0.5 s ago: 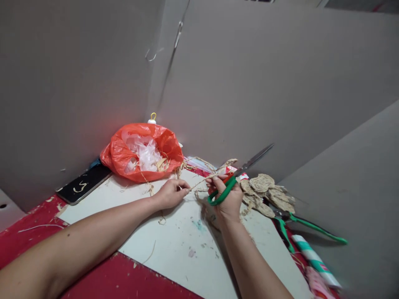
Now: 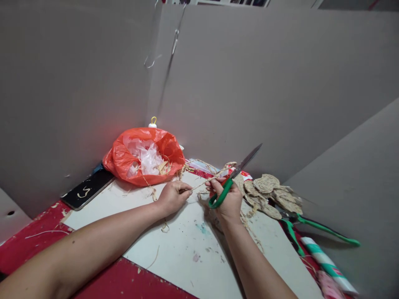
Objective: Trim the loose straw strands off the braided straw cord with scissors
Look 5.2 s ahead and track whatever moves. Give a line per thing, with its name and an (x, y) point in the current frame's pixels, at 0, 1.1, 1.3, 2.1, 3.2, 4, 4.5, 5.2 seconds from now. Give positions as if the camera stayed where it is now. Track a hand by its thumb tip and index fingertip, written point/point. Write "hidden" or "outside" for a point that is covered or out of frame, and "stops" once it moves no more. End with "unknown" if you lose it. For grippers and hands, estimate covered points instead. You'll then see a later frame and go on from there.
scissors with green and orange handles: (232, 176) (197, 188) (197, 189) (195, 190) (216, 180) (229, 175) (223, 175) (221, 178)
braided straw cord: (201, 184) (179, 164) (178, 166) (176, 166) (192, 177) (201, 192) (200, 190) (196, 178)
left hand: (191, 192)/(195, 193) (174, 172)/(171, 174) (174, 173)/(170, 174) (174, 173)/(171, 174) (190, 184)/(189, 185) (198, 193)/(199, 199) (201, 197)/(198, 196) (191, 186)/(190, 183)
right hand: (211, 178)/(217, 180) (196, 196)/(200, 187) (196, 196)/(199, 188) (194, 196)/(199, 191) (199, 181)/(203, 184) (210, 180)/(217, 179) (204, 182)/(211, 181) (206, 180)/(210, 184)

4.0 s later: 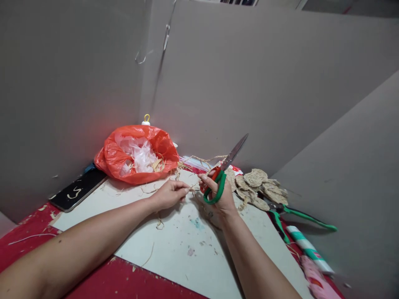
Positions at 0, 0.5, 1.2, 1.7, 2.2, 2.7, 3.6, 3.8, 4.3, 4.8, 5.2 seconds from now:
scissors with green and orange handles: (221, 170) (216, 170) (213, 173) (194, 184) (194, 181) (194, 181) (193, 183) (194, 184) (193, 185) (197, 186) (194, 185)
braided straw cord: (195, 188) (194, 186) (189, 174) (173, 163) stops
left hand: (192, 189)/(193, 195) (194, 193)/(192, 192) (185, 183)/(184, 179) (174, 177)/(175, 172) (175, 176)/(176, 168) (175, 177)/(176, 168) (175, 177)/(174, 168) (174, 176)/(174, 173) (174, 174)/(172, 174) (172, 174)/(171, 171) (173, 177)/(174, 173)
right hand: (203, 175)/(210, 175) (198, 178)/(204, 177) (199, 176)/(203, 180) (190, 191)/(195, 186) (195, 188)/(200, 181) (196, 188)/(200, 181) (195, 190)/(199, 185) (195, 190)/(199, 187) (194, 192)/(196, 184) stops

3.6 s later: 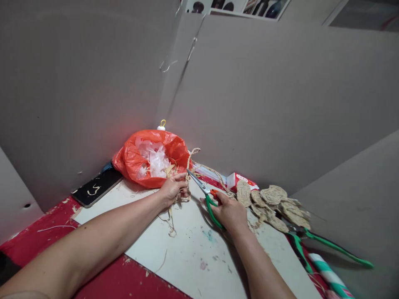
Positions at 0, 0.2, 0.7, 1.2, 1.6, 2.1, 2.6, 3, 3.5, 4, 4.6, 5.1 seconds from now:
scissors with green and orange handles: (207, 193) (208, 194) (206, 194) (211, 196) (208, 194) (206, 196) (206, 195) (230, 188) (226, 185) (221, 185) (206, 194) (205, 195)
braided straw cord: (188, 169) (190, 169) (189, 170) (187, 168) (190, 169) (189, 169) (188, 170) (192, 172) (209, 187) (212, 187) (185, 170) (187, 171)
left hand: (190, 184)/(190, 175) (190, 183)/(189, 180) (189, 181)/(188, 181) (188, 180)/(186, 177) (188, 184)/(190, 181) (189, 183)/(185, 179) (189, 181)/(184, 178) (194, 184)/(192, 182) (208, 197)/(206, 200) (209, 195)/(204, 197) (188, 176)/(185, 180) (188, 179)/(187, 181)
right hand: (208, 199)/(212, 195) (208, 199)/(212, 197) (208, 201)/(210, 194) (211, 203)/(213, 195) (210, 200)/(212, 194) (209, 201)/(211, 195) (207, 201)/(210, 198) (216, 189)/(221, 193) (210, 191)/(215, 188) (211, 187)/(218, 191) (203, 200)/(207, 196) (204, 201)/(208, 196)

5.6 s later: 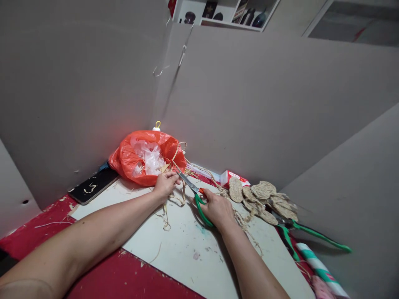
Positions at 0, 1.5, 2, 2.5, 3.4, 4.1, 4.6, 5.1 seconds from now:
scissors with green and orange handles: (196, 192) (233, 178) (292, 183) (359, 198) (261, 176) (230, 184) (208, 188) (204, 189)
braided straw cord: (178, 169) (208, 186) (225, 186) (254, 171) (221, 181) (205, 191) (186, 166) (187, 167)
left hand: (181, 175)/(180, 178) (201, 192)/(199, 200) (204, 197)/(200, 201) (196, 160)/(189, 162) (214, 188)/(215, 192) (202, 194)/(202, 196) (184, 168)/(186, 169) (186, 169)/(188, 168)
right hand: (195, 198)/(202, 196) (215, 182)/(221, 182) (268, 174)/(272, 181) (325, 181)/(321, 191) (240, 173)/(243, 176) (217, 183)/(222, 187) (204, 195)/(207, 191) (204, 196)/(207, 190)

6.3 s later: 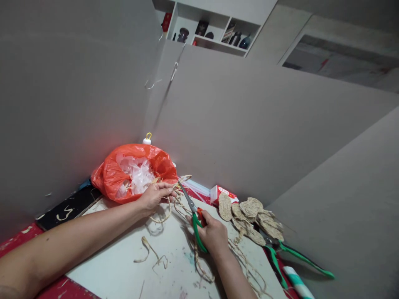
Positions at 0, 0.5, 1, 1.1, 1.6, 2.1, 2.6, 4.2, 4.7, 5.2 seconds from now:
scissors with green and orange handles: (194, 212) (193, 211) (192, 209) (193, 209) (193, 210) (215, 208) (220, 201) (250, 166) (239, 175) (233, 186)
braided straw cord: (176, 187) (172, 178) (175, 182) (175, 184) (174, 184) (178, 194) (192, 211) (204, 205) (198, 202) (184, 208)
left hand: (176, 190)/(174, 191) (172, 187)/(167, 185) (173, 193)/(171, 189) (174, 194)/(172, 189) (175, 193)/(171, 189) (177, 197)/(173, 193) (189, 216)/(185, 214) (191, 218)/(189, 226) (185, 212)/(184, 215) (174, 202)/(172, 200)
right hand: (193, 218)/(197, 219) (192, 220)/(195, 214) (195, 217)/(197, 210) (195, 216)/(198, 209) (192, 216)/(199, 213) (202, 207)/(208, 214) (201, 204)/(207, 204) (227, 169)/(236, 175) (219, 175)/(225, 180) (218, 187)/(224, 193)

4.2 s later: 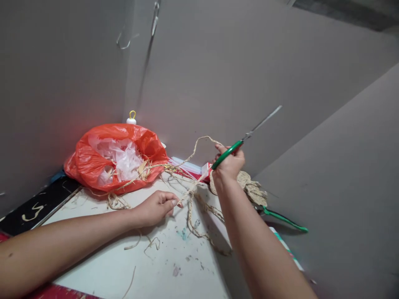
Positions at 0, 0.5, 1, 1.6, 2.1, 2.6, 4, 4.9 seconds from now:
scissors with green and orange handles: (242, 140) (229, 151) (223, 163) (182, 192) (182, 191) (182, 190) (182, 190) (201, 181)
braided straw cord: (195, 186) (188, 183) (173, 191) (167, 187) (163, 187) (163, 184) (165, 182) (180, 197)
left hand: (180, 201)/(179, 209) (175, 196)/(174, 199) (162, 187)/(160, 185) (162, 186)/(165, 184) (157, 180)/(156, 183) (155, 176)/(155, 181) (158, 174)/(159, 178) (176, 201)/(174, 200)
right hand: (218, 146)/(227, 151) (210, 154)/(215, 158) (209, 166)/(214, 171) (170, 199)/(178, 204) unknown

